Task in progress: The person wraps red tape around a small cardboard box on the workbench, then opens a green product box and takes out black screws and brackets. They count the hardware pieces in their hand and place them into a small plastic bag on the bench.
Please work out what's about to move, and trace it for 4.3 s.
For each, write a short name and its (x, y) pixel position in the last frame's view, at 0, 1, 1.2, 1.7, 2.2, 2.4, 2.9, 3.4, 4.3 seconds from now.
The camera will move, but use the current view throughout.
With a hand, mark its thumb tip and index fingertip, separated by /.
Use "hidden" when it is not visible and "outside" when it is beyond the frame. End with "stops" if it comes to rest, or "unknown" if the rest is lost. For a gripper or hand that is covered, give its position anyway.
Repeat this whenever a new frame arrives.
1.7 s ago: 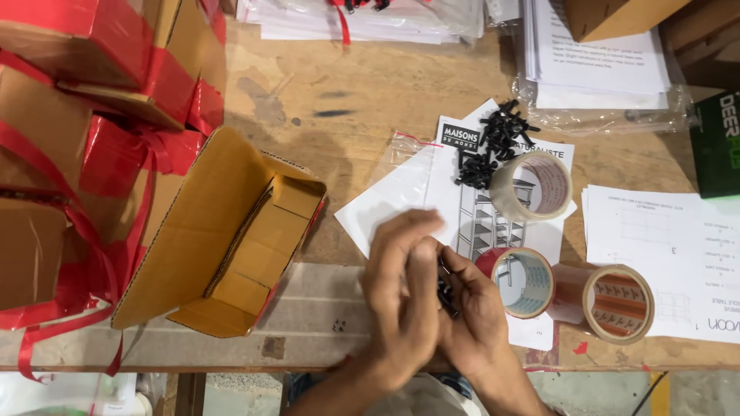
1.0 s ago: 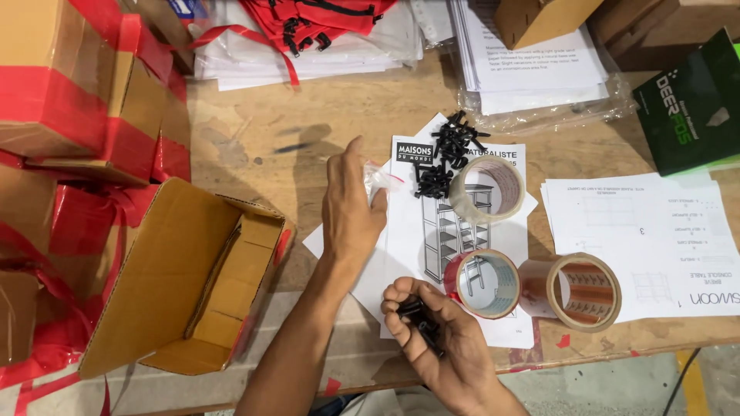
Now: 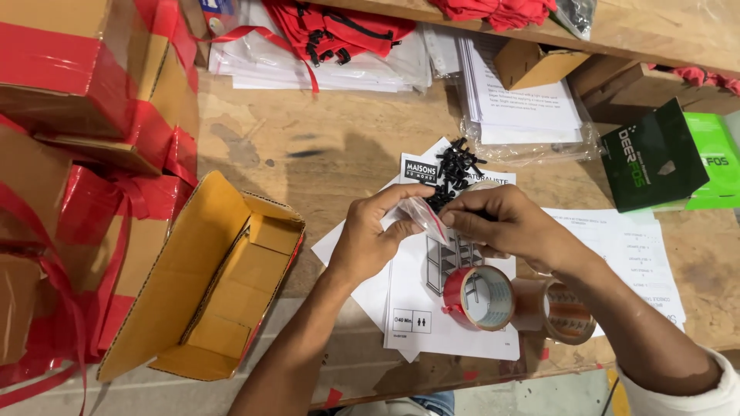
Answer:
small clear zip bag with red seal: (423, 217) (417, 215) (416, 215) (422, 203) (419, 210) (429, 206) (419, 223) (406, 221) (389, 221)
left hand: (425, 226)/(430, 192) (419, 225)/(423, 187) (421, 227)/(425, 188) (424, 219)/(433, 202) (400, 212)/(419, 210) (405, 223)/(429, 221) (440, 246)/(416, 187) (406, 228)/(403, 193) (415, 207)/(395, 205)
right hand: (451, 222)/(441, 230) (437, 229)/(427, 231) (435, 227)/(437, 244) (441, 213)/(433, 211) (442, 213)/(430, 216) (445, 200)/(437, 205) (425, 209)/(421, 207) (411, 207)/(417, 204) (442, 186)/(421, 181)

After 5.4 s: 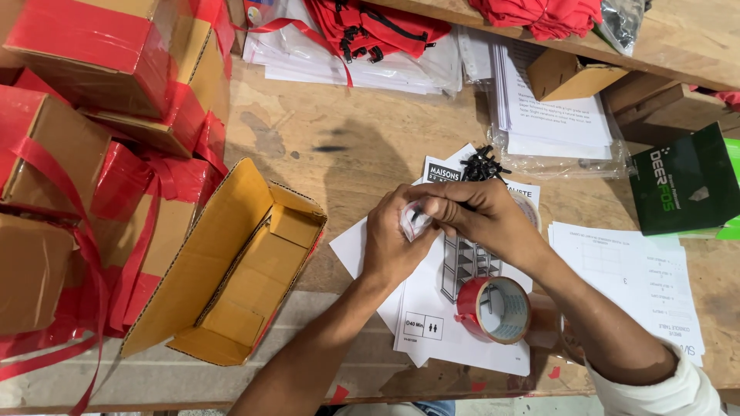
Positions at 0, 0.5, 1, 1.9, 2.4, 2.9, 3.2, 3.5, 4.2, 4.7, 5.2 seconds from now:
handful of black screws: hidden (466, 199) (467, 204) (462, 215) (458, 197) (450, 203) (435, 213) (422, 222) (413, 222) stops
right hand: (429, 207)/(411, 194) (428, 207)/(430, 206) (478, 182)/(446, 163) (452, 177)/(425, 182) (454, 185)/(439, 136) (442, 195)/(430, 140) (429, 196)/(412, 152) (436, 191)/(419, 148) (492, 156)/(479, 144) (485, 165)/(475, 154) (482, 165)/(473, 153)

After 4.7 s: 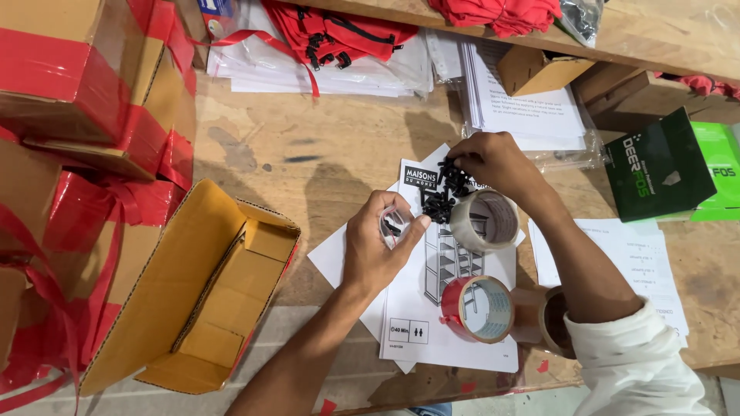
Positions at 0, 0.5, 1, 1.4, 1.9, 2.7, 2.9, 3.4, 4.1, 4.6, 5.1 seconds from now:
small clear zip bag with red seal: (393, 225) (393, 226) (394, 226) (394, 226) (395, 228) (393, 224) (393, 225) (393, 227) (375, 216) stops
handful of black screws: (391, 228) (391, 227) (392, 229) (392, 229) (395, 229) (391, 227) (391, 227) (393, 226) (375, 214) stops
left hand: (426, 220)/(404, 211) (425, 220)/(404, 212) (425, 221)/(403, 211) (426, 221)/(403, 212) (424, 225)/(402, 209) (424, 219)/(402, 210) (423, 219)/(400, 211) (421, 223)/(400, 207) (409, 208)/(378, 186) stops
right hand: (462, 163)/(452, 152) (459, 163)/(450, 152) (448, 172)/(444, 158) (441, 180)/(444, 166) (413, 219)/(406, 205) (442, 199)/(436, 184) (443, 195)/(436, 183) (420, 230)/(399, 198) (418, 191)/(407, 175) (438, 191)/(425, 177) (436, 205)/(424, 194)

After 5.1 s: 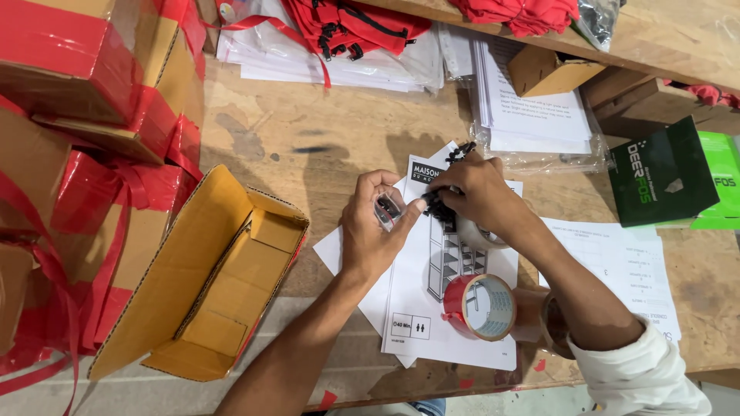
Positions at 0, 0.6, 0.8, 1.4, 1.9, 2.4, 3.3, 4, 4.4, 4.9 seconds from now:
right hand: (446, 200)/(434, 189) (424, 221)/(399, 191) (457, 180)/(445, 165) (443, 180)/(435, 172) (455, 169)/(443, 152) (433, 203)/(426, 187) (447, 184)/(439, 175) (432, 204)/(430, 192) (417, 207)/(414, 191) (438, 193)/(439, 185)

